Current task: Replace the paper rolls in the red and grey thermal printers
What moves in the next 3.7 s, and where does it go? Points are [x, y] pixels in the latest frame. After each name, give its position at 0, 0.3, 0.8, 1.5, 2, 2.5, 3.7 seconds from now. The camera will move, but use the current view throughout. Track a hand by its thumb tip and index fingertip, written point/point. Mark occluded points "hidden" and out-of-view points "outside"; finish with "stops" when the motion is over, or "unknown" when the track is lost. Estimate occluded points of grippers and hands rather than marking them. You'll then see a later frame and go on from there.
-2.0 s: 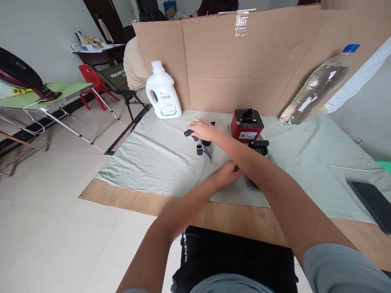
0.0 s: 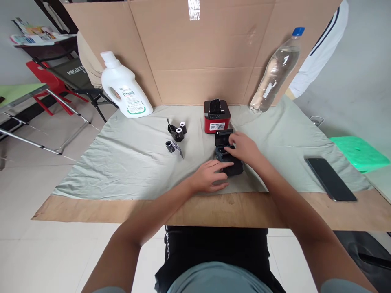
grey thermal printer: [229, 159] [230, 159] [230, 161] [245, 128] [247, 123] stops
red thermal printer: [216, 116] [216, 116] [216, 116] [216, 116] [216, 116] [225, 125] [230, 164]
left hand: [227, 184]/[223, 182] [227, 178]/[233, 169] [220, 167]/[217, 169] [224, 174]/[223, 160] [211, 139]/[205, 126] [211, 155]/[212, 125] [212, 195]/[213, 166]
right hand: [227, 147]/[230, 145] [233, 139]/[230, 141] [234, 154]/[234, 138] [236, 141]/[258, 120] [223, 125]/[235, 107] [225, 142]/[239, 116] [230, 183]/[246, 155]

